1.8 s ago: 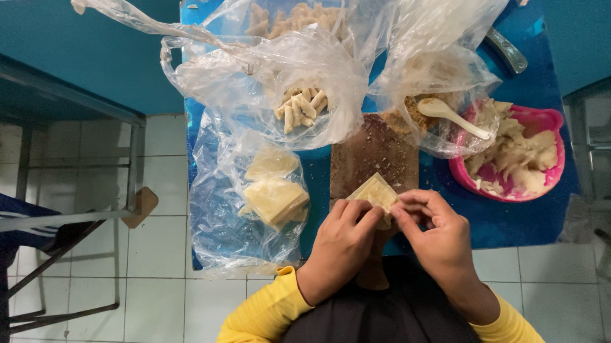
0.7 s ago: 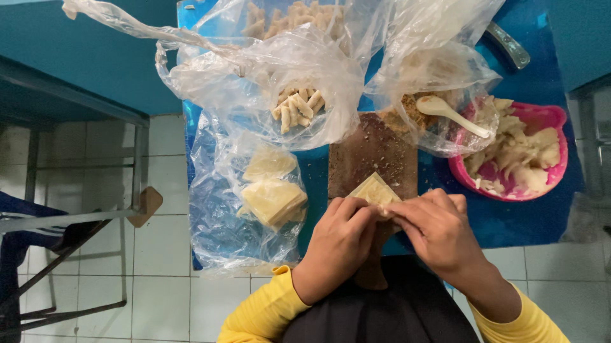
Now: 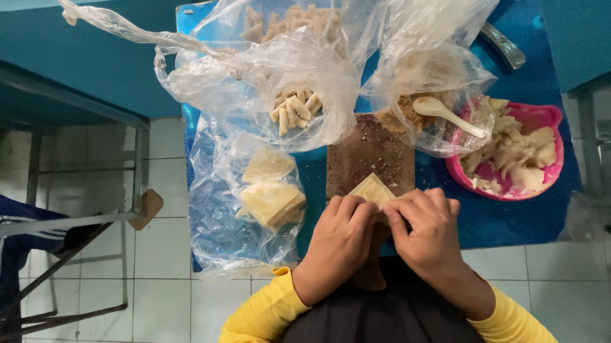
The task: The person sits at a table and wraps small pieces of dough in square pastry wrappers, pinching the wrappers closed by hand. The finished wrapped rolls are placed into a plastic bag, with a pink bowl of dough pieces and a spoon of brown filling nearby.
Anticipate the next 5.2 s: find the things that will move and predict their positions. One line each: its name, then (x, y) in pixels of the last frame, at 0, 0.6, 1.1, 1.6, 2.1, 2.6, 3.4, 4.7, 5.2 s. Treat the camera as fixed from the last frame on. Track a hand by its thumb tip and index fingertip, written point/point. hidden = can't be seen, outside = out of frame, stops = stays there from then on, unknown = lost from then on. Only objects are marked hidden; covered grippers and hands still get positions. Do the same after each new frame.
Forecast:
pastry wrapper rolled around filling: (374, 196) (375, 194) (375, 194) (375, 193) (375, 192) (374, 190) (371, 182) (387, 214) (388, 220)
left hand: (375, 226)/(375, 209) (366, 224)/(372, 210) (364, 204)/(367, 202) (371, 219)/(372, 203) (363, 220)/(373, 200) (362, 212)/(371, 198) (353, 189)/(357, 175) (388, 225)/(389, 204) (386, 231)/(387, 201)
right hand: (385, 211)/(388, 209) (389, 220)/(383, 207) (387, 203)/(387, 195) (389, 208)/(383, 199) (387, 209)/(384, 200) (386, 204)/(381, 194) (386, 193)/(381, 176) (481, 201)/(488, 186) (473, 194)/(476, 181)

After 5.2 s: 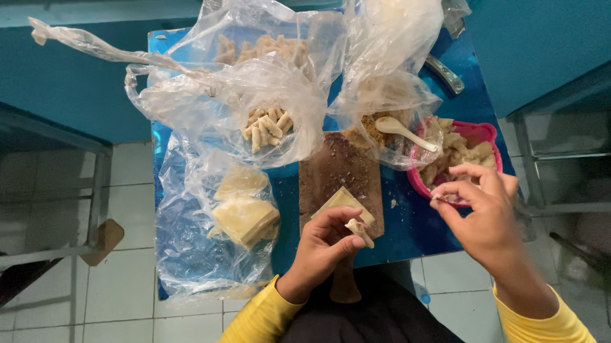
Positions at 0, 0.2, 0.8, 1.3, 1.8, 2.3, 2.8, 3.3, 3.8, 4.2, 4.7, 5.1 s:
pastry wrapper rolled around filling: (360, 232) (360, 230) (364, 223) (365, 223) (372, 235) stops
left hand: (359, 243)/(358, 214) (359, 240)/(360, 214) (365, 230)/(369, 208) (366, 232)/(368, 208) (365, 236)/(373, 217) (368, 240)/(380, 221) (365, 239)/(376, 222) (366, 240)/(377, 223) (367, 241)/(370, 223) stops
right hand: (434, 204)/(435, 191) (429, 217)/(423, 196) (406, 230)/(369, 217) (412, 233)/(372, 226) (418, 222)/(380, 225) (432, 226)/(386, 230) (433, 224)/(385, 226) (439, 224)/(383, 230) (425, 230)/(378, 243) (425, 234)/(382, 248) (430, 221)/(387, 223) (425, 234)/(377, 247)

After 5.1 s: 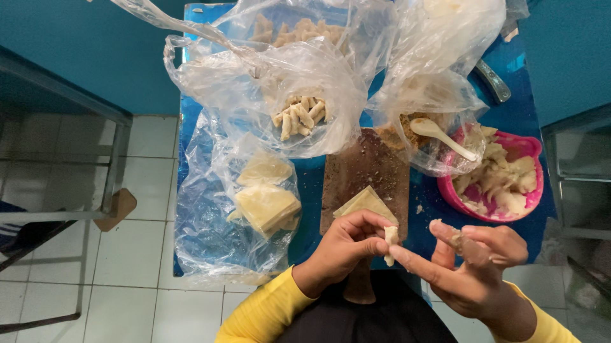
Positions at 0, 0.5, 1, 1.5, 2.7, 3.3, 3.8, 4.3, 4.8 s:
right hand: (447, 245)/(397, 253) (449, 240)/(402, 248) (455, 237)/(402, 233) (456, 239)/(411, 235) (448, 243)/(403, 239) (454, 241)/(414, 232) (444, 246)/(401, 247) (438, 250)/(395, 262) (448, 239)/(408, 234)

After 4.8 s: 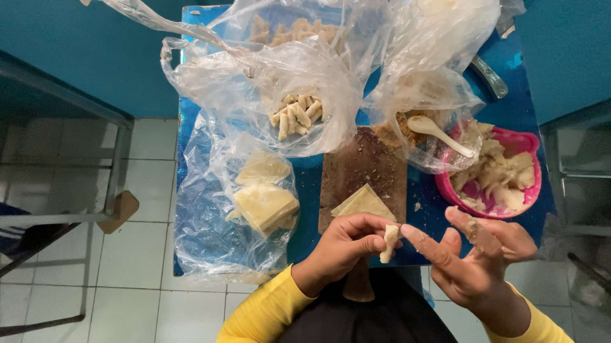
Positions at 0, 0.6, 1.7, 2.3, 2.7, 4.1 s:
pastry wrapper rolled around filling: (389, 243) (389, 243) (361, 268) (299, 113) (289, 127) (289, 127)
left hand: (381, 243)/(393, 229) (380, 243)/(393, 229) (359, 272)/(368, 248) (294, 138)/(306, 125) (252, 155)/(276, 133) (363, 242)/(363, 225)
right hand: (447, 236)/(407, 231) (450, 238)/(408, 228) (389, 253)/(390, 225) (401, 213)/(368, 189) (456, 222)/(479, 185) (494, 222)/(498, 200)

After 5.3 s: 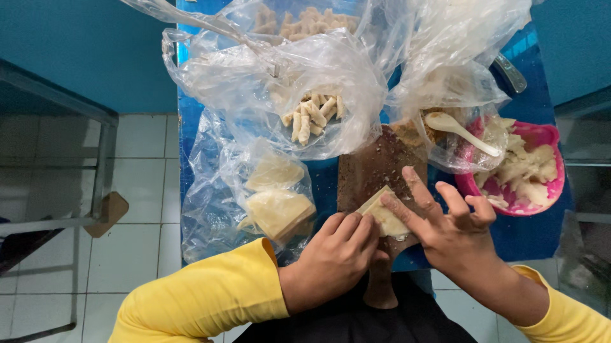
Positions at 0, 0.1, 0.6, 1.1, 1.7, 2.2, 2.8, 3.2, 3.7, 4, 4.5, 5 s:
white plastic spoon: (458, 130) (458, 130) (458, 130) (458, 130) (458, 130) (458, 130) (458, 130) (458, 130) (458, 130) (458, 130) (458, 130) (462, 117)
left hand: (379, 255)/(373, 226) (379, 255)/(372, 228) (378, 256)/(371, 230) (379, 255)/(372, 226) (379, 255)/(370, 226) (378, 257)/(369, 230) (380, 256)/(370, 227) (374, 251)/(367, 225) (372, 246)/(365, 228) (370, 242)/(367, 228) (359, 226)/(357, 219) (360, 224)/(358, 222)
right hand: (418, 211)/(386, 189) (426, 209)/(390, 188) (441, 235)/(394, 218) (419, 212)/(389, 188) (438, 243)/(390, 216) (415, 220)/(381, 197) (449, 236)/(414, 213) (424, 232)/(380, 211) (414, 221)/(380, 203) (444, 230)/(402, 204) (473, 212)/(453, 196) (470, 123)/(470, 124)

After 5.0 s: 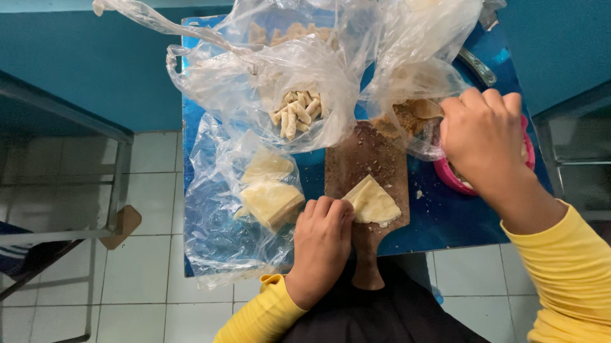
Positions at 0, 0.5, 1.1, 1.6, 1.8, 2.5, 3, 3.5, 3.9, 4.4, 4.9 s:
white plastic spoon: (439, 111) (444, 122) (439, 121) (436, 117) (443, 127) (392, 212) (429, 114) (424, 121) stops
left hand: (350, 215)/(349, 213) (354, 220)/(354, 217) (357, 211)/(358, 191) (358, 212)/(359, 186) (358, 211)/(357, 185) (357, 216)/(348, 182) (362, 214)/(355, 184) (365, 215)/(368, 187) (369, 216)/(374, 190) (371, 219)/(371, 204) (369, 215)/(371, 205)
right hand: (449, 117)/(450, 118) (455, 118)/(455, 116) (457, 111)/(459, 110) (457, 109)/(460, 108) (476, 124)/(471, 126) (420, 236)/(405, 222) (436, 138)/(443, 125) (396, 217)/(401, 211) (395, 218)/(400, 211) (390, 213)/(393, 204) (405, 207)/(403, 192)

